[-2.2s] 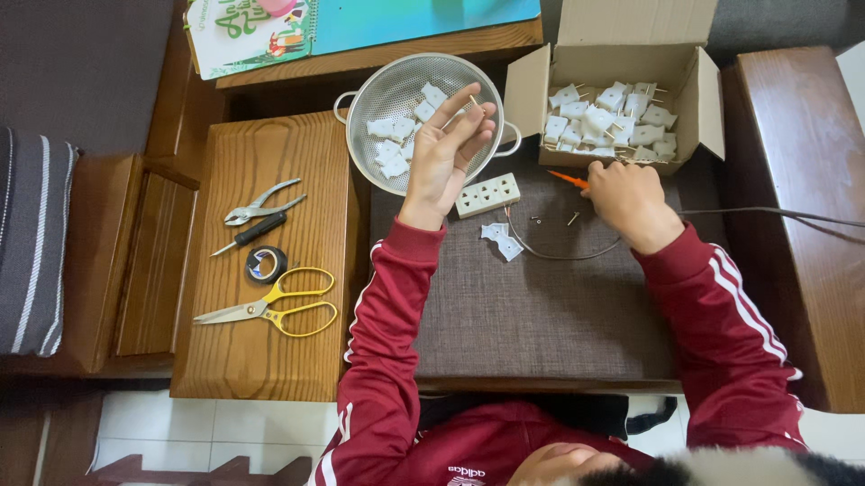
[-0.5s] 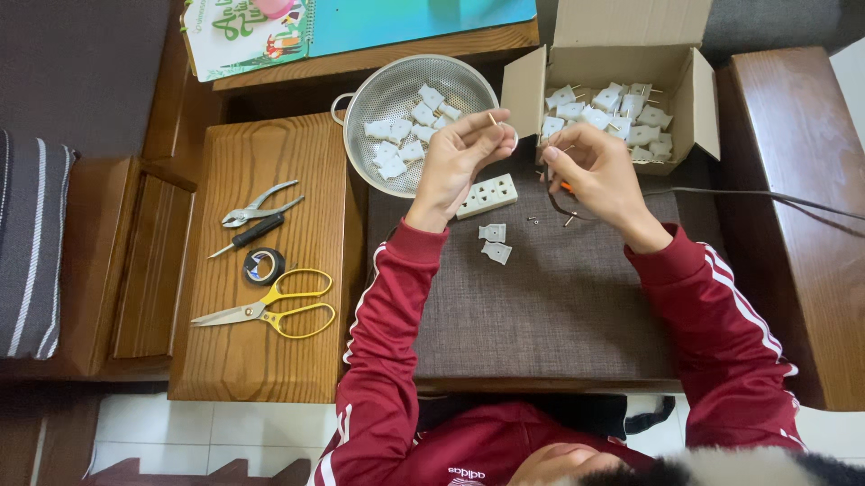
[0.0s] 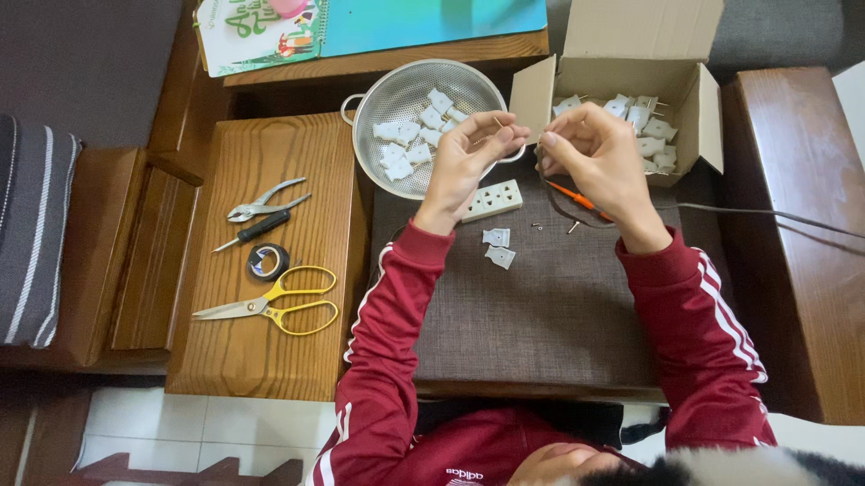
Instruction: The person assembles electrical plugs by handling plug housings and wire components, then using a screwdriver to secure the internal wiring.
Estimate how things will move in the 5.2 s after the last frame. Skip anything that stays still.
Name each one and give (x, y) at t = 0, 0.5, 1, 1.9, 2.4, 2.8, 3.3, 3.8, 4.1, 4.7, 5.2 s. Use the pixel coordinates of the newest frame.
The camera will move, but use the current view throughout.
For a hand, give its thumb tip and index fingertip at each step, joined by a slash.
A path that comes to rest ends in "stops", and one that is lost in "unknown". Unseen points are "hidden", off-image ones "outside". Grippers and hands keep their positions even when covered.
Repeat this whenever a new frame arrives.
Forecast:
brass plug pin: (516, 128) (529, 140) (524, 144) (532, 139) (528, 136) (532, 134) (531, 134) (496, 117) (502, 116) (515, 124) (529, 138)
black electrical cable: (687, 205) (683, 197) (684, 194) (685, 202) (685, 186) (686, 185) (690, 172) stops
left hand: (514, 128)/(515, 113) (522, 134)/(521, 125) (514, 138)/(515, 133) (528, 137)/(530, 126) (522, 132)/(520, 121) (524, 130)/(523, 118) (518, 129)/(519, 118) (507, 123)/(499, 98) (510, 129)/(507, 98) (513, 132)/(514, 107) (522, 136)/(526, 115)
right hand: (546, 136)/(547, 127) (548, 134)/(551, 130) (538, 143)/(544, 140) (551, 135)/(551, 142) (532, 148)/(538, 147) (545, 145)/(544, 136) (550, 136)/(548, 131) (541, 159)/(534, 153) (538, 163)/(534, 154) (549, 152)/(543, 149) (552, 150)/(545, 146)

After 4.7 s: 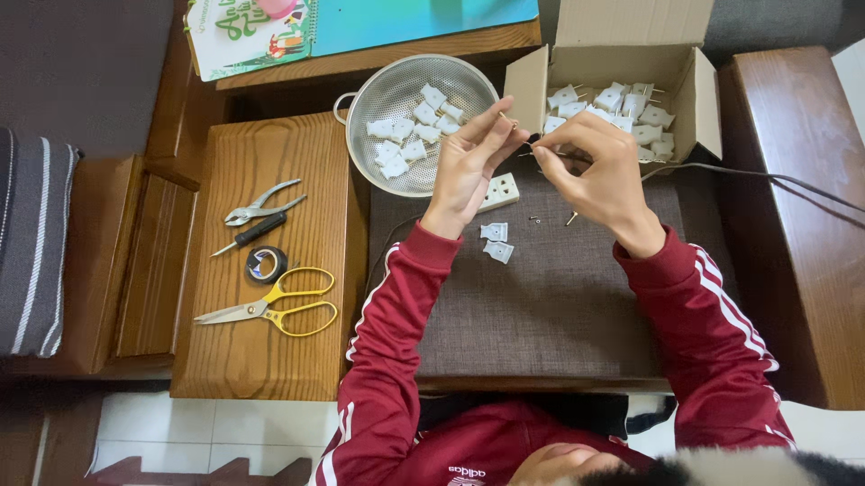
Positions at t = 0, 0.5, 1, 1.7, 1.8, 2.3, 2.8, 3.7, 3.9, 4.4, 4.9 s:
brass plug pin: (507, 117) (521, 131) (528, 134) (525, 130) (526, 130) (520, 128) (519, 126) (514, 124) (511, 121) (522, 129) (527, 130)
left hand: (505, 125)/(506, 100) (514, 130)/(517, 108) (522, 130)/(521, 108) (528, 134)/(525, 107) (529, 136)/(525, 106) (524, 131)/(532, 120) (524, 129)/(536, 124) (519, 129)/(531, 122) (514, 127)/(526, 120) (530, 134)/(540, 127) (532, 138)/(540, 127)
right hand: (541, 145)/(535, 142) (545, 143)/(537, 139) (541, 140)/(540, 137) (542, 141)/(541, 138) (542, 141)/(541, 138) (544, 141)/(545, 135) (543, 142)/(545, 136) (548, 145)/(548, 138) (547, 144)/(555, 140) (540, 137)/(539, 129) (541, 141)/(540, 137)

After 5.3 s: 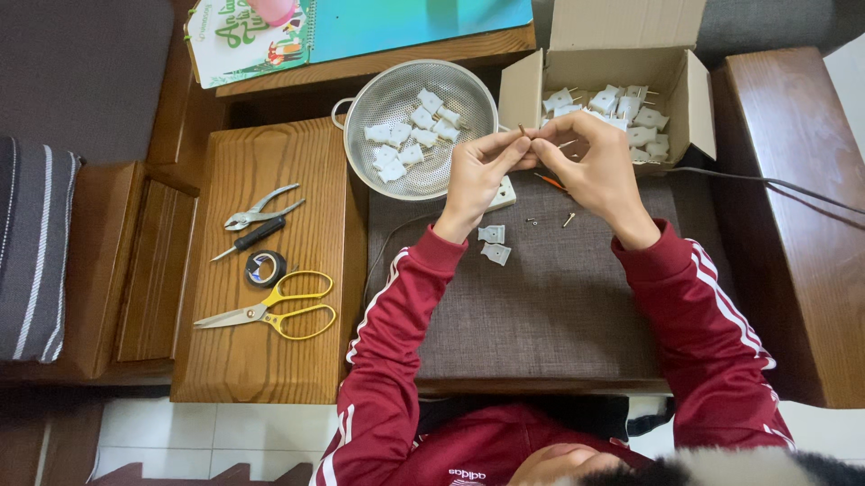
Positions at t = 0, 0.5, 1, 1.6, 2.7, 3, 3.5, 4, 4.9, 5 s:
brass plug pin: (523, 132) (523, 132) (507, 123) (495, 116) (517, 127) (523, 132) stops
left hand: (528, 140)/(531, 127) (528, 139)/(532, 124) (508, 126)/(515, 113) (498, 125)/(507, 111) (522, 138)/(530, 125) (527, 142)/(533, 129) stops
right hand: (534, 139)/(539, 127) (535, 140)/(534, 133) (552, 134)/(555, 126) (541, 140)/(537, 132) (544, 128)/(542, 125) (539, 130)/(537, 129) (535, 134)/(531, 133) stops

